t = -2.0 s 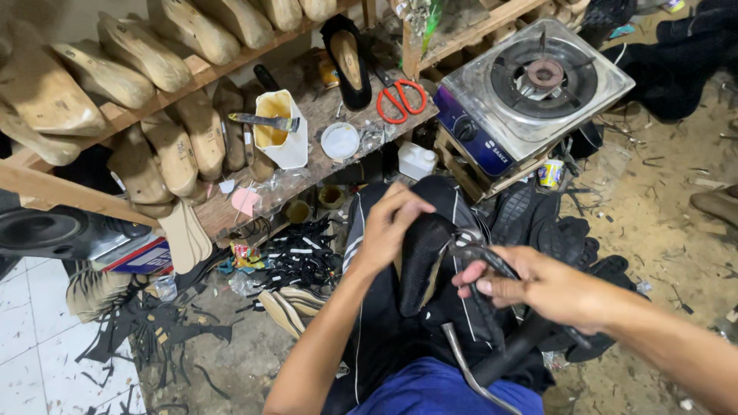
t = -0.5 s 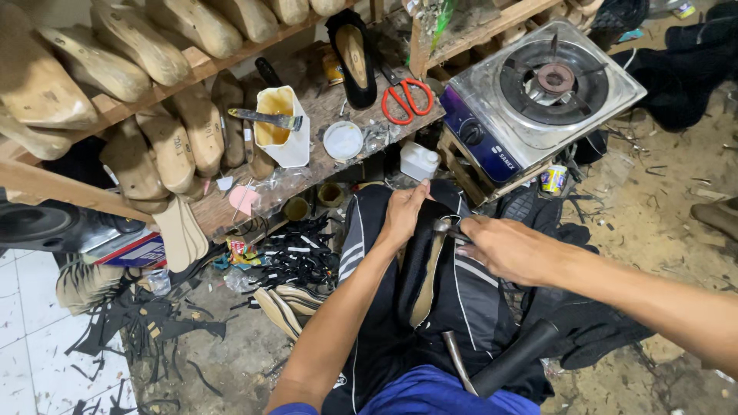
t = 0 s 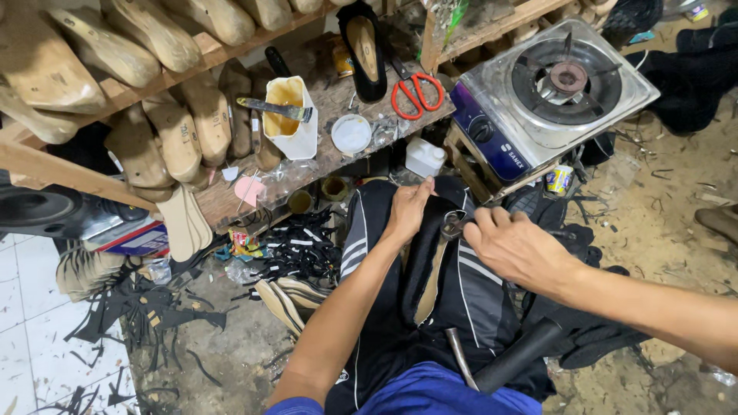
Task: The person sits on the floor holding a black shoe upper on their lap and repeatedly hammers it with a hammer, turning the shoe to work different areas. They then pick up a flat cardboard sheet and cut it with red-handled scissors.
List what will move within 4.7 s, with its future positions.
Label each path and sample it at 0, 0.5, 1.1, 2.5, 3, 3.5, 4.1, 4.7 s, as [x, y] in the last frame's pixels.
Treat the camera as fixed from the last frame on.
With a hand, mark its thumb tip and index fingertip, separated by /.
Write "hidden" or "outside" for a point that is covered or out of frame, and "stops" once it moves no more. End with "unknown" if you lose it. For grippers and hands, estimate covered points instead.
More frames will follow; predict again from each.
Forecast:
black shoe on wooden last: [427, 263] [430, 264] [428, 263] [429, 262] [433, 265] [432, 263] [429, 247] [423, 206]
metal pincers: [464, 228] [460, 227] [465, 224] [464, 223] [470, 228] [480, 224] [465, 228] [463, 240]
left hand: [430, 179]/[435, 202] [430, 182]/[433, 203] [429, 181]/[434, 203] [429, 181]/[435, 203] [436, 184]/[439, 206] [432, 182]/[440, 206] [421, 161]/[434, 184] [402, 126]/[425, 170]
right hand: [487, 244]/[488, 234] [480, 245]/[475, 232] [498, 237]/[491, 225] [501, 238]/[487, 223] [493, 251]/[489, 237] [483, 243]/[486, 223] [493, 257]/[488, 237] [500, 281]/[490, 255]

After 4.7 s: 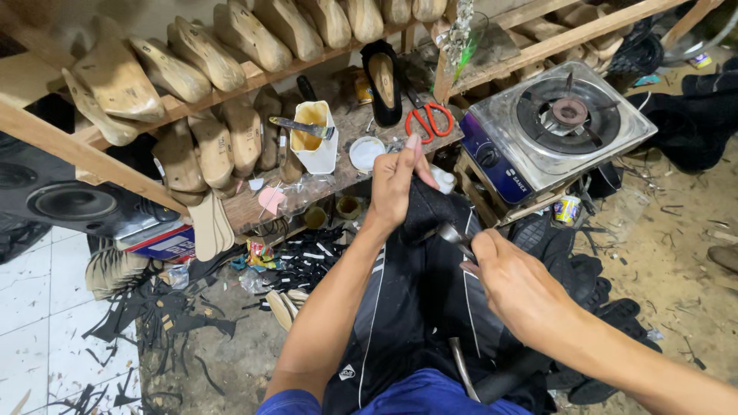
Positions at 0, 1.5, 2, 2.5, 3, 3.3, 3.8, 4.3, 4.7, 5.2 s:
black shoe on wooden last: [427, 212] [400, 209] [396, 211] [393, 209] [391, 208] [394, 211] [390, 215] [387, 220] stops
metal pincers: [460, 242] [433, 242] [420, 243] [418, 234] [407, 231] [405, 234] [408, 242] [404, 246] stops
left hand: [410, 141]/[429, 182] [371, 145]/[386, 182] [357, 150]/[375, 185] [353, 150]/[369, 185] [349, 147]/[366, 183] [352, 154]/[369, 187] [344, 156]/[360, 189] [338, 164]/[355, 198] [344, 166]/[361, 200] [336, 166]/[353, 200]
right hand: [493, 280]/[484, 256] [420, 265]/[418, 252] [407, 250]/[400, 250] [404, 252]/[407, 237] [403, 255]/[423, 245] [410, 262]/[425, 255] [405, 268]/[422, 257] [401, 270]/[416, 258] [402, 275]/[421, 266] [403, 270]/[407, 264]

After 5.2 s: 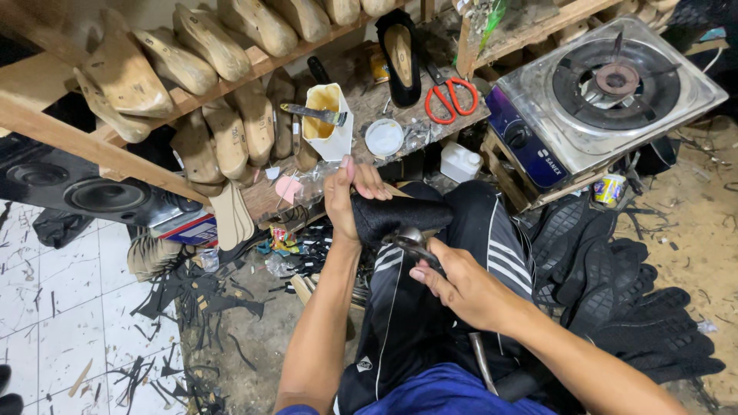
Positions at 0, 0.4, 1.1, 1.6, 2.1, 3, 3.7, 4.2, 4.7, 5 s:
black shoe on wooden last: [399, 217] [401, 219] [391, 213] [463, 223] [466, 225] [456, 226] [465, 223] [451, 218] [460, 273] [448, 254]
metal pincers: [420, 251] [414, 253] [436, 381] [453, 351] stops
cobbler's hammer with black handle: [510, 383] [510, 383] [510, 383] [550, 381] [459, 251] [504, 194] [466, 272] [466, 247] [512, 251] [556, 258]
left hand: [343, 160]/[363, 195] [346, 165]/[366, 200] [306, 170]/[325, 191] [381, 176]/[394, 195] [385, 174]/[400, 194] [384, 177]/[399, 195] [386, 174]/[401, 192] [379, 167]/[393, 184] [478, 248]/[440, 195] [484, 241]/[481, 178]
right hand: [416, 270]/[422, 262] [414, 273]/[429, 258] [455, 370]/[457, 351] [599, 401]/[564, 363] [461, 259]/[463, 244] [491, 204]/[491, 217] [442, 259]/[449, 243] [457, 254]/[463, 234] [470, 263]/[487, 244] [517, 252]/[521, 250]

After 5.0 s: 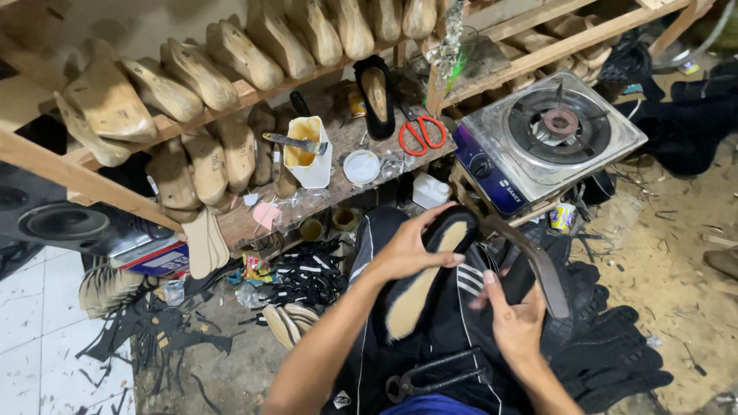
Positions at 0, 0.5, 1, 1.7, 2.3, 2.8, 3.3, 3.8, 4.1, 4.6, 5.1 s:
black shoe on wooden last: [424, 277] [423, 277] [416, 280] [416, 276] [415, 275] [415, 275] [415, 278] [423, 291] [417, 230] [414, 232] [444, 200]
cobbler's hammer with black handle: [521, 274] [599, 302] [496, 263] [509, 254] [511, 279] [527, 260] [500, 247] [527, 264] [545, 256] [515, 255] [586, 256]
left hand: [457, 264]/[452, 206] [461, 263]/[464, 221] [460, 261]/[464, 221] [456, 258]/[458, 218] [452, 254]/[457, 221] [453, 255]/[456, 222] [455, 256]/[456, 219] [456, 278]/[451, 225] [444, 249]/[447, 180] [442, 244]/[455, 182] [461, 232]/[448, 161]
right hand: [487, 274]/[490, 271] [532, 319]/[538, 287] [485, 284]/[487, 265] [492, 268]/[494, 257] [490, 277]/[490, 273] [508, 266]/[513, 247] [485, 263]/[489, 247] [508, 265]/[506, 274] [522, 267]/[525, 277] [499, 263]/[513, 242] [556, 271]/[555, 273]

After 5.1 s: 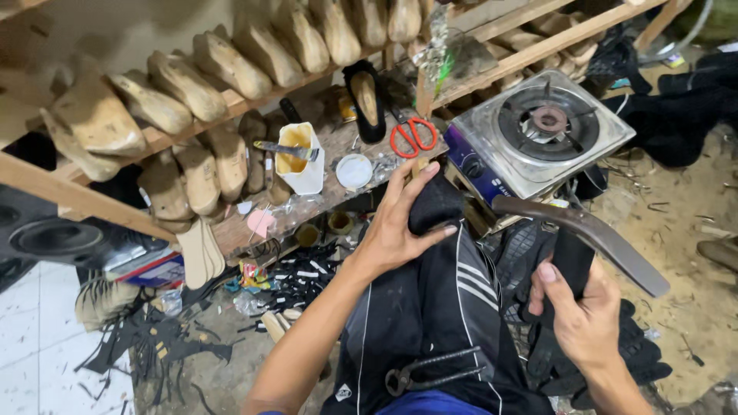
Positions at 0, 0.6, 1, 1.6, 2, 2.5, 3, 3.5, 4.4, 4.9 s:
black shoe on wooden last: [432, 203] [415, 226] [411, 232] [400, 219] [378, 215] [364, 215] [353, 234] [355, 259] [419, 262] [418, 266]
cobbler's hammer with black handle: [573, 254] [573, 308] [501, 274] [515, 254] [456, 237] [426, 238] [598, 256] [440, 303] [509, 356] [509, 356]
left hand: [451, 234]/[434, 165] [436, 252]/[400, 178] [434, 265]/[393, 189] [421, 241]/[403, 187] [394, 228]/[369, 182] [365, 225]/[333, 180] [282, 220]/[297, 207] [296, 233]/[322, 229] [358, 222]/[436, 219] [374, 185]/[433, 193]
right hand: [546, 270]/[545, 272] [516, 300]/[519, 285] [491, 301]/[490, 279] [483, 257]/[478, 236] [440, 249]/[441, 252] [415, 245]/[410, 260] [572, 264]/[521, 255] [432, 321]/[432, 310] [426, 340]/[453, 284] [424, 344]/[447, 286]

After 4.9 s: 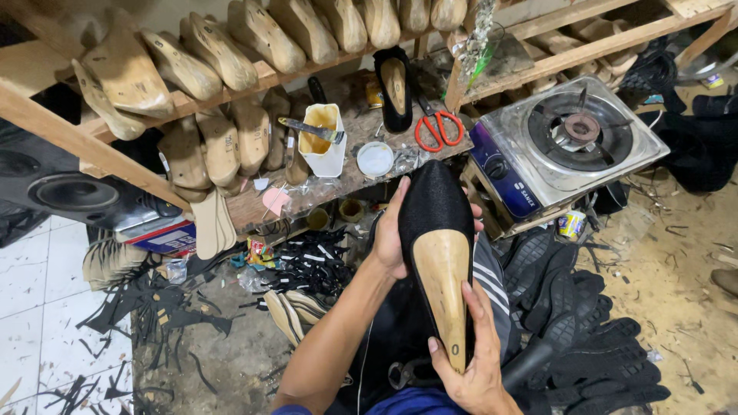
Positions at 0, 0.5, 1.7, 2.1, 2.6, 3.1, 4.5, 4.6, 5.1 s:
black shoe on wooden last: [439, 263] [460, 286] [485, 287] [472, 276] [453, 228] [435, 236] [445, 234] [445, 227] [446, 227]
left hand: [404, 176]/[464, 191] [425, 251]/[451, 228] [445, 217]/[489, 203] [435, 200]/[456, 187] [442, 220]/[431, 193] [425, 257]/[417, 220] [450, 221]/[441, 209] stops
right hand: [435, 342]/[467, 287] [518, 317]/[457, 290] [487, 307]/[450, 316] [489, 301]/[454, 292] [462, 283]/[484, 249] [448, 264]/[464, 214] unknown

